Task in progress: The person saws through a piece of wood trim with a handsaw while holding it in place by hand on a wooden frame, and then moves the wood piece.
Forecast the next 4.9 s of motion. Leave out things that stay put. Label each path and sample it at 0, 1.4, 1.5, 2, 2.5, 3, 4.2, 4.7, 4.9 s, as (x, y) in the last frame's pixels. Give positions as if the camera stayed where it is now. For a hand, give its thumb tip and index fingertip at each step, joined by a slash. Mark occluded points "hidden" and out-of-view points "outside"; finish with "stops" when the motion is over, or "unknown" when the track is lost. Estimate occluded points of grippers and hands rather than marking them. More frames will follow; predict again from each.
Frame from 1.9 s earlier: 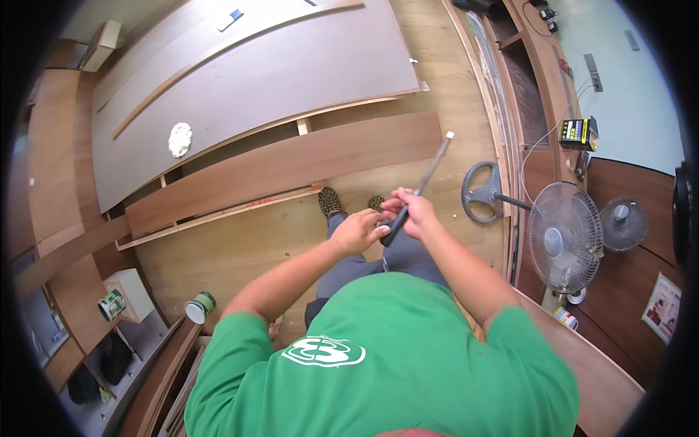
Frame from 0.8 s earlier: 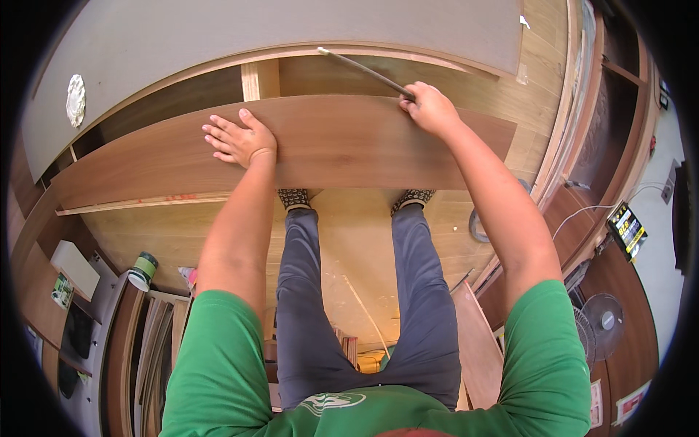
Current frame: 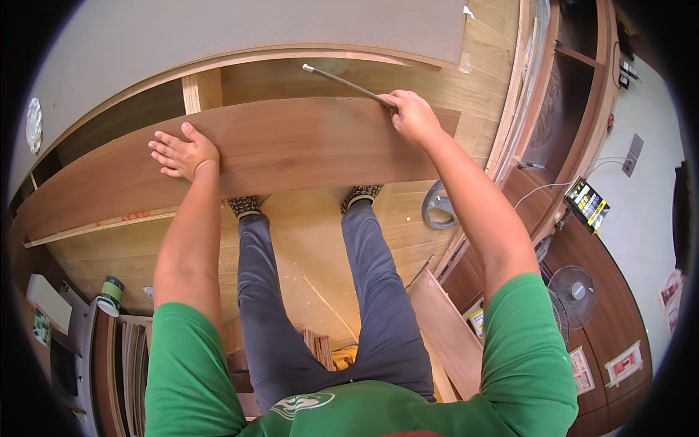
narrow handsaw with black handle: (360, 90) (356, 117) (355, 116) (357, 108) (355, 107) (346, 105) (377, 102) (386, 113) (389, 111)
right hand: (397, 111)/(382, 98) (388, 140)/(394, 136) (388, 135)/(393, 132) (391, 123)/(399, 123) (389, 121)/(396, 122) (381, 121)/(383, 119) (398, 112)/(407, 112) (413, 127)/(427, 129) (419, 122)/(427, 124)

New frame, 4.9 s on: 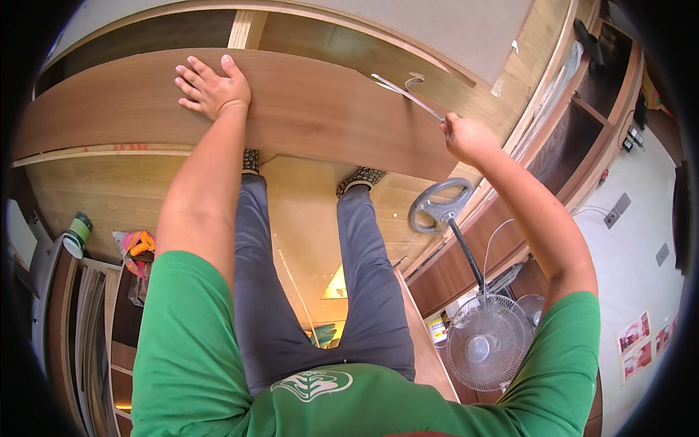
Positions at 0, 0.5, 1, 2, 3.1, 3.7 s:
narrow handsaw with black handle: (422, 106) (420, 110) (428, 115) (414, 102) (415, 141) (415, 141)
right hand: (447, 124)/(452, 128) (441, 129)/(451, 135) (443, 137)/(450, 143) (438, 126)/(435, 122) (415, 157)/(407, 169) (415, 157)/(405, 169)

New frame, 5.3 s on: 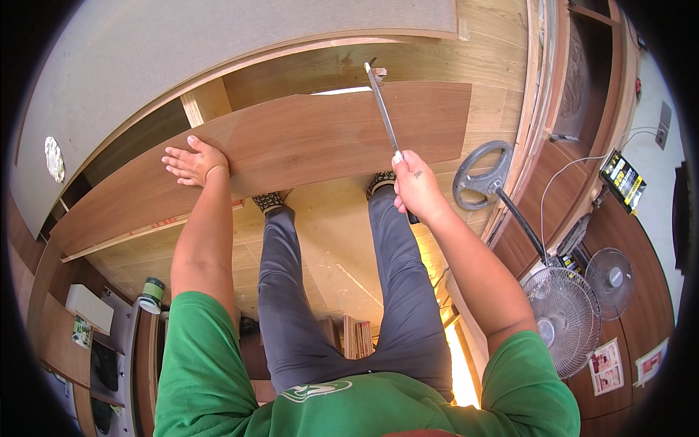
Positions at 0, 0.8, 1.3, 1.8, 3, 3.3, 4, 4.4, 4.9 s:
narrow handsaw with black handle: (391, 135) (390, 137) (386, 137) (386, 137) (380, 127) (377, 125) (393, 134) (388, 156) (381, 148)
right hand: (396, 156)/(394, 169) (393, 159)/(391, 166) (389, 162)/(390, 158) (387, 163)/(390, 161) (378, 145)/(382, 146) (373, 145)/(378, 148) (394, 153)/(396, 167) (388, 181)/(391, 190) (378, 170)/(382, 176)

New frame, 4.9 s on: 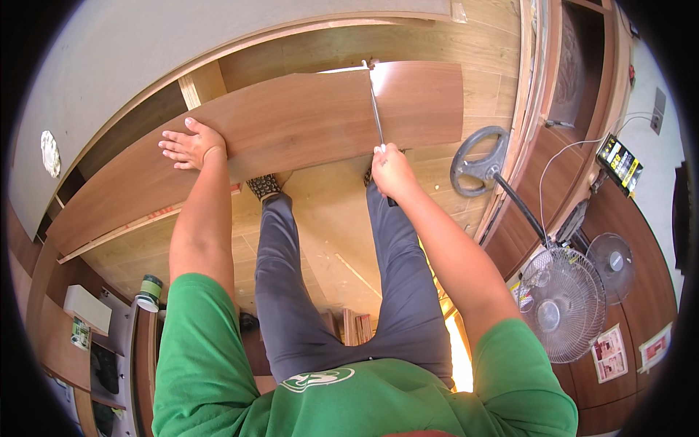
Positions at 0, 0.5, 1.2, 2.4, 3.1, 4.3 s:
narrow handsaw with black handle: (379, 129) (380, 111) (375, 119) (391, 152) (378, 146) (381, 154)
right hand: (376, 150)/(381, 157) (378, 120)/(380, 133) (373, 128)/(372, 140) (393, 176)/(391, 188) (378, 163)/(381, 172) (383, 164)/(385, 175)

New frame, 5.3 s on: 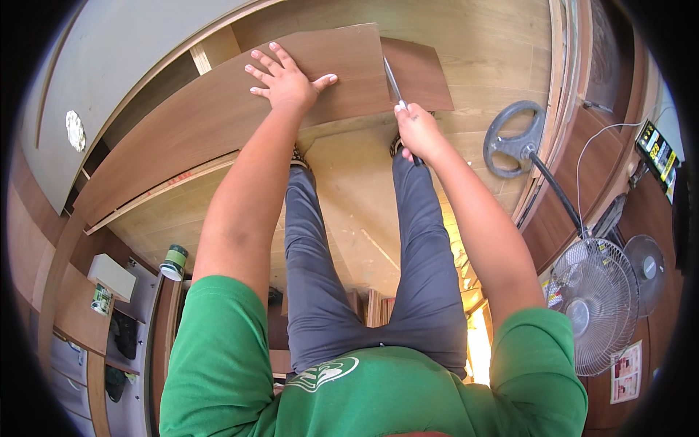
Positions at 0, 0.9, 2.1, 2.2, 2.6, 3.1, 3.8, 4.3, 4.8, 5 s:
narrow handsaw with black handle: (399, 98) (398, 104) (399, 122) (398, 121) (406, 126) (406, 123) (404, 130) (402, 127) (402, 137) (399, 126)
long brown wood panel: (229, 106) (229, 106) (229, 106) (229, 106) (234, 106) (236, 103) (237, 101) (242, 99) (230, 103) (230, 103)
right hand: (400, 107)/(402, 122) (395, 115)/(398, 127) (400, 137)/(396, 149) (399, 135)/(396, 148) (403, 129)/(402, 146) (401, 126)/(402, 145) (400, 132)/(401, 151) (398, 126)/(400, 142) (404, 150)/(402, 166) (395, 134)/(393, 152)

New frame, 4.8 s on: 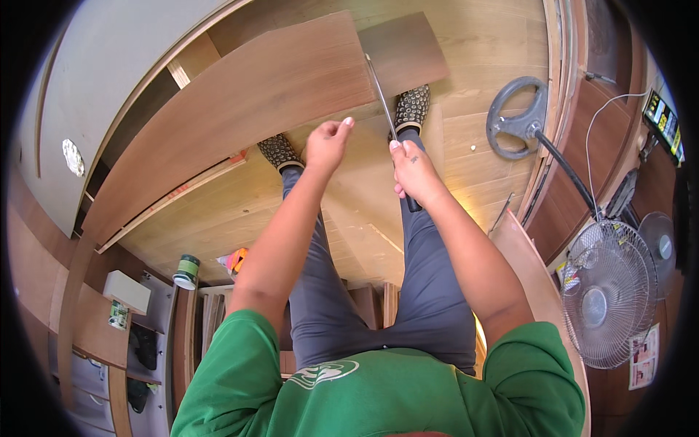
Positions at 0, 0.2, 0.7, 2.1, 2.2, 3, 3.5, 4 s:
narrow handsaw with black handle: (391, 126) (387, 114) (375, 102) (440, 103) (444, 98) (399, 56) (407, 57) (405, 64)
long brown wood panel: (218, 109) (218, 109) (218, 109) (218, 109) (218, 109) (197, 129) (216, 120) (213, 127)
left hand: (346, 117)/(341, 123) (301, 103)/(260, 72) (291, 102)/(237, 67) (328, 113)/(313, 99) (318, 121)/(309, 117) (211, 151)/(226, 152) (197, 157)/(188, 179) (204, 155)/(183, 160)
right hand: (394, 140)/(395, 157) (383, 123)/(384, 143) (377, 113)/(379, 129) (418, 129)/(423, 134) (414, 122)/(420, 127) (380, 58)/(388, 68) (387, 60)/(391, 64) (386, 70)/(391, 74)

